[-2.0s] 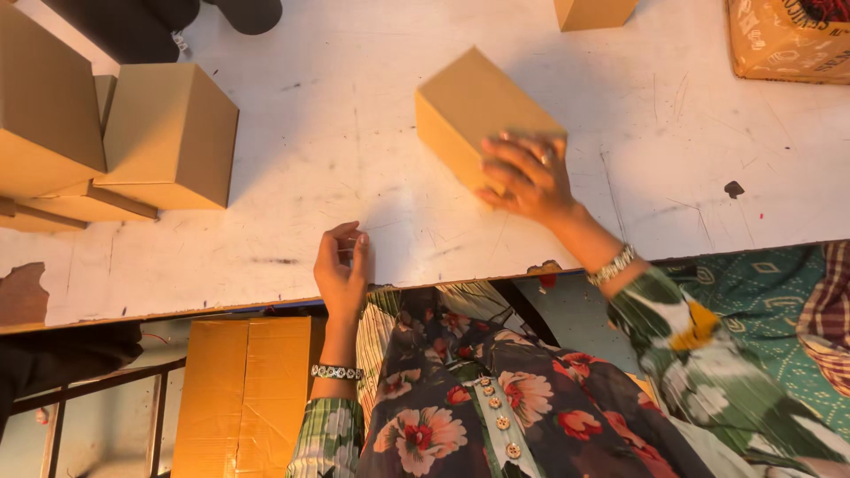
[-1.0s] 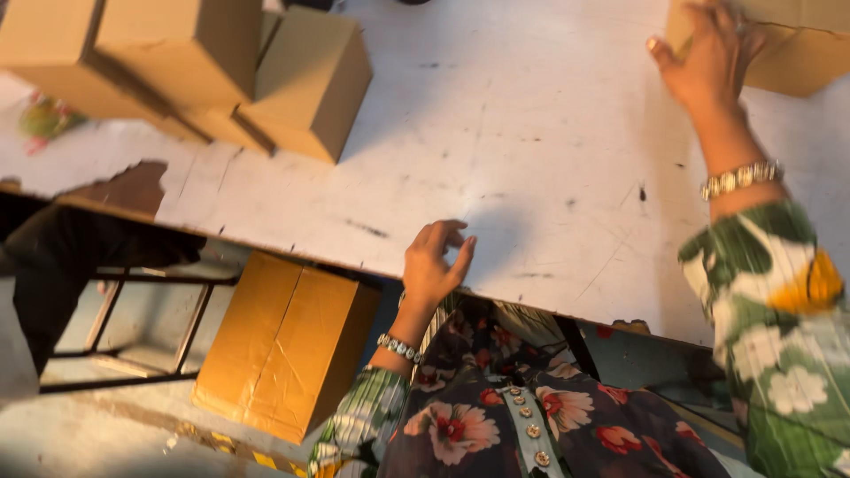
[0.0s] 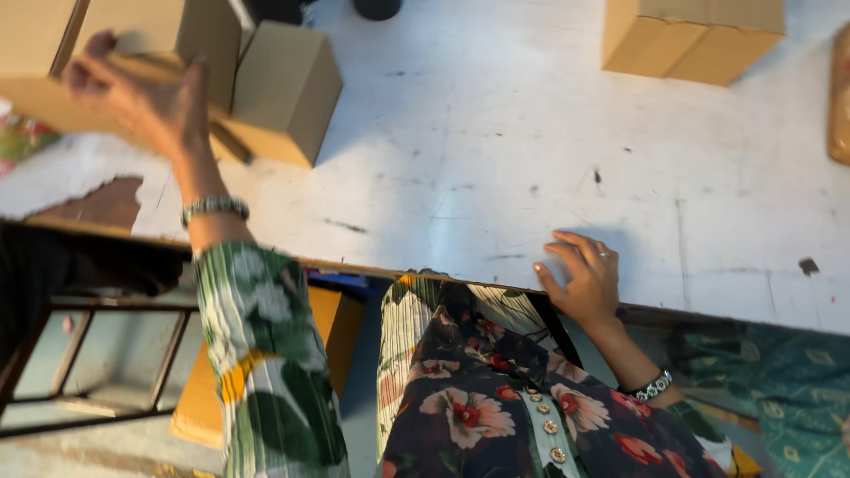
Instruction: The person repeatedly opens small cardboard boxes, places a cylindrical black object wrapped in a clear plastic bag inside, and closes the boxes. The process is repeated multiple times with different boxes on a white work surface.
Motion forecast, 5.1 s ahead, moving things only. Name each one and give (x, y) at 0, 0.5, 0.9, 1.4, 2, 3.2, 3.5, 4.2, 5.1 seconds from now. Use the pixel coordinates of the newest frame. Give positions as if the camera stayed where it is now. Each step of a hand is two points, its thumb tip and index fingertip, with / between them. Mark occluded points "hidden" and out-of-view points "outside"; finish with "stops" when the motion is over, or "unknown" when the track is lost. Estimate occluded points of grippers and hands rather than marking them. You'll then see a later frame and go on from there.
small brown cardboard box: (157, 64) (502, 209) (532, 216) (520, 212) (527, 201) (515, 197) stops
clear plastic bag: hidden hidden hidden hidden (562, 202) (514, 190) (519, 177) (530, 172) (527, 188)
left hand: (204, 57)/(91, 11) (513, 256)/(545, 143) (548, 269)/(576, 162) (542, 269)/(568, 208) (461, 186)/(437, 153) (462, 232)/(468, 199) (443, 165)/(433, 139) (521, 174)/(502, 118) (501, 144)/(502, 135)
right hand: (538, 267)/(549, 251) (558, 267)/(576, 194) (537, 272)/(573, 200) (544, 268)/(577, 203) (525, 255)/(592, 219) (587, 188)/(570, 159) (587, 175)/(596, 132) (587, 172)/(592, 164) (576, 170)/(572, 155)

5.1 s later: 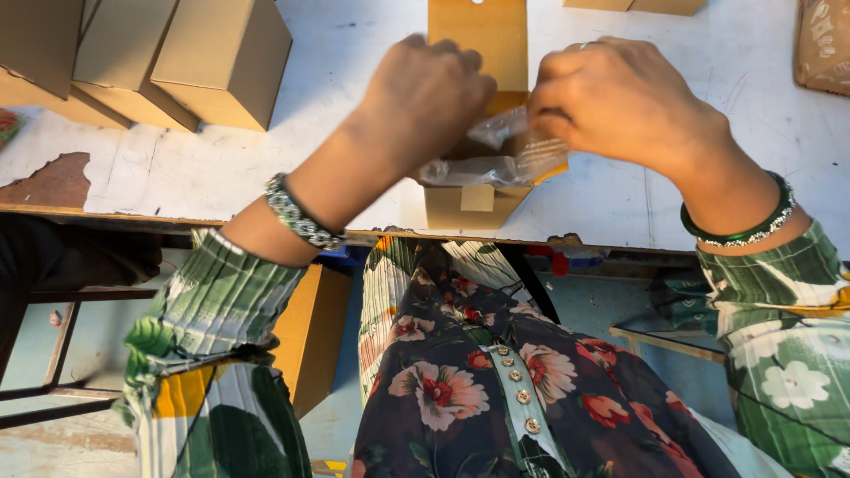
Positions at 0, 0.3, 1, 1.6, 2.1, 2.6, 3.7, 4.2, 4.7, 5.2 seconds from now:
small brown cardboard box: (478, 157) (478, 157) (515, 239) (472, 330) (436, 216) hidden (461, 207) stops
clear plastic bag: (494, 149) (493, 145) (525, 243) (483, 338) (441, 217) hidden (486, 201) (483, 212) (477, 211) (469, 179)
black cylindrical light fixture: hidden hidden outside outside outside outside (514, 149) (478, 169) (484, 163) (454, 187)
left hand: (463, 103)/(462, 92) (449, 62)/(429, 58) outside outside outside (637, 331)/outside (453, 67)/(437, 62) (447, 78)/(448, 84) (424, 132)/(409, 122) (358, 84)/(351, 100)
right hand: (543, 125)/(538, 109) (556, 76)/(554, 70) (534, 275)/(546, 252) (515, 331)/(524, 317) (529, 246)/(533, 222) outside (548, 201)/(512, 39) (477, 224)/(444, 98) (482, 214)/(467, 99) (537, 156)/(531, 75)

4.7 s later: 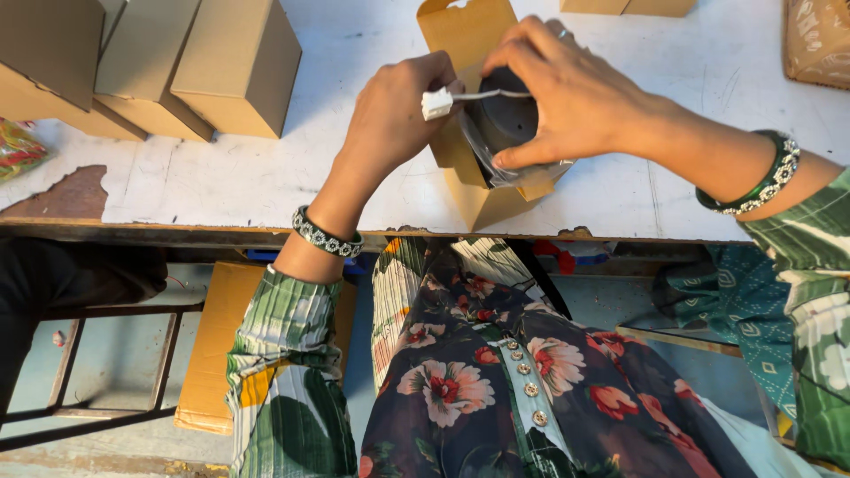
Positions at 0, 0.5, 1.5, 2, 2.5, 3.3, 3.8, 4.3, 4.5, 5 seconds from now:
small brown cardboard box: (494, 149) (494, 149) (482, 148) (478, 145) (476, 148) (490, 138) (496, 138) (488, 134) (496, 138) (501, 128)
clear plastic bag: (502, 157) (496, 131) (479, 142) (480, 140) (478, 140) (505, 126) (505, 126) (483, 93) (495, 145) hidden
black cylindrical light fixture: (507, 117) (485, 137) (485, 137) (485, 137) (485, 137) (485, 137) (485, 137) hidden hidden hidden
left hand: (461, 97)/(448, 90) (415, 60)/(406, 74) (431, 93)/(420, 61) (433, 97)/(421, 64) (432, 102)/(419, 77) (466, 216)/(429, 85) (450, 159)/(444, 88) (470, 104)/(453, 82) (474, 102)/(463, 73) (483, 140)/(469, 114)
right hand: (506, 160)/(493, 69) (547, 108)/(540, 48) (485, 106)/(472, 103) (470, 117)/(456, 111) (477, 135)/(470, 120) (567, 96)/(564, 59) (609, 70)/(589, 61) (498, 109)/(501, 68) (513, 103)/(539, 53) (496, 182)/(498, 153)

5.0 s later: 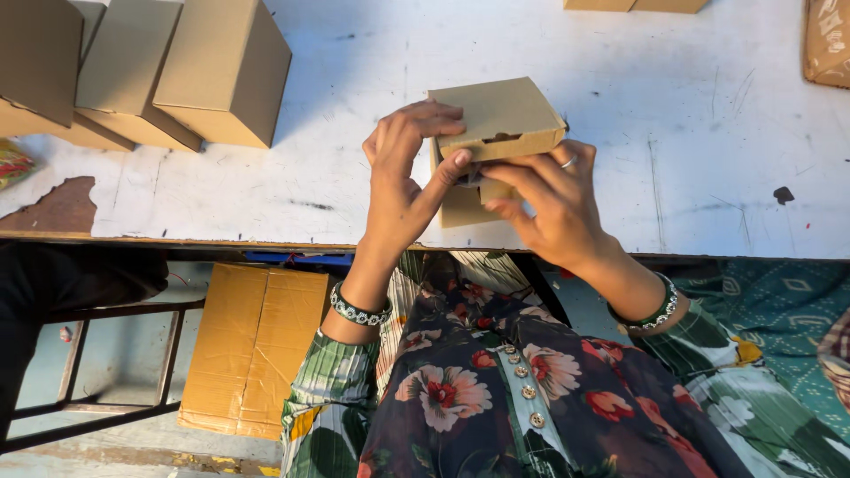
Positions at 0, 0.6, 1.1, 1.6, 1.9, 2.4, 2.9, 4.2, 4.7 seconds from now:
small brown cardboard box: (489, 149) (484, 149) (486, 144) (485, 145) (485, 143) (481, 140) (479, 141) (500, 143) (545, 119)
left hand: (472, 157)/(458, 129) (468, 146)/(460, 120) (472, 185)/(463, 158) (471, 183)/(463, 158) (468, 184)/(481, 164) (482, 196)/(484, 178) (486, 205)/(473, 170) (389, 172)/(396, 152) (384, 183)/(379, 171)
right hand: (488, 196)/(490, 167) (508, 150)/(525, 133) (540, 172)/(565, 149) (491, 209)/(504, 189) (492, 217)/(503, 209) (485, 217)/(519, 177) (490, 224)/(503, 198) (465, 195)/(454, 117) (562, 117)/(592, 70)

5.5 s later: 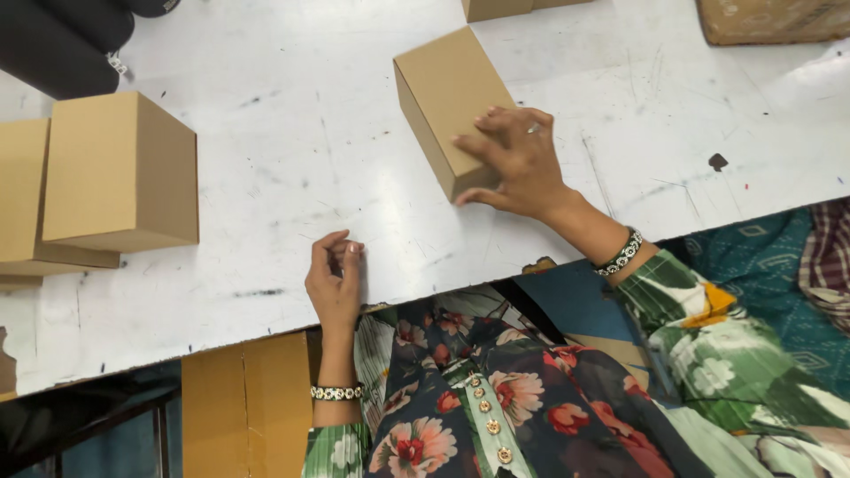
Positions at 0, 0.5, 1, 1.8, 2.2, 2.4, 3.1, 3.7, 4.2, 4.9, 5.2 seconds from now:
small brown cardboard box: (458, 109) (421, 52) (400, 20) (356, 61) stops
small brown cardboard box: outside outside outside outside outside (182, 87) (443, 197) (428, 205) (436, 239) (383, 251) (401, 242)
left hand: (352, 244)/(345, 234) (351, 247)/(347, 239) (358, 233)/(354, 227) outside outside (149, 137)/outside (448, 188)/(428, 136) (462, 242)/(415, 162) (448, 214)/(395, 181) unknown

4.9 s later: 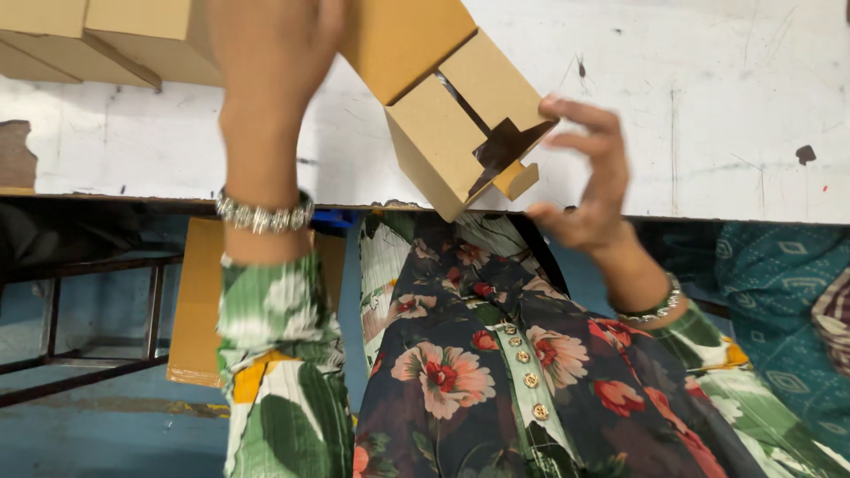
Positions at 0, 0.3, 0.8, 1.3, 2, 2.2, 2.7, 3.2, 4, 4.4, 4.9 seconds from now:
small brown cardboard box: (467, 126) (483, 126) (451, 123) (450, 107) (450, 107) (450, 107) (450, 107) (457, 115) (463, 108) (489, 128) (520, 193)
clear plastic bag: hidden hidden (439, 114) (437, 106) (436, 49) (441, 61) (489, 111) (491, 85) (494, 77) (513, 115) (551, 194)
right hand: (515, 189)/(543, 134) (499, 122)/(502, 54) (540, 94)/(516, 99) (534, 60)/(538, 35) (458, 61)/(446, 40) (467, 62)/(463, 41) (499, 93)/(521, 94) (487, 154)/(575, 22) (457, 191)/(527, 108) (481, 215)/(505, 179) (488, 210)/(516, 170)

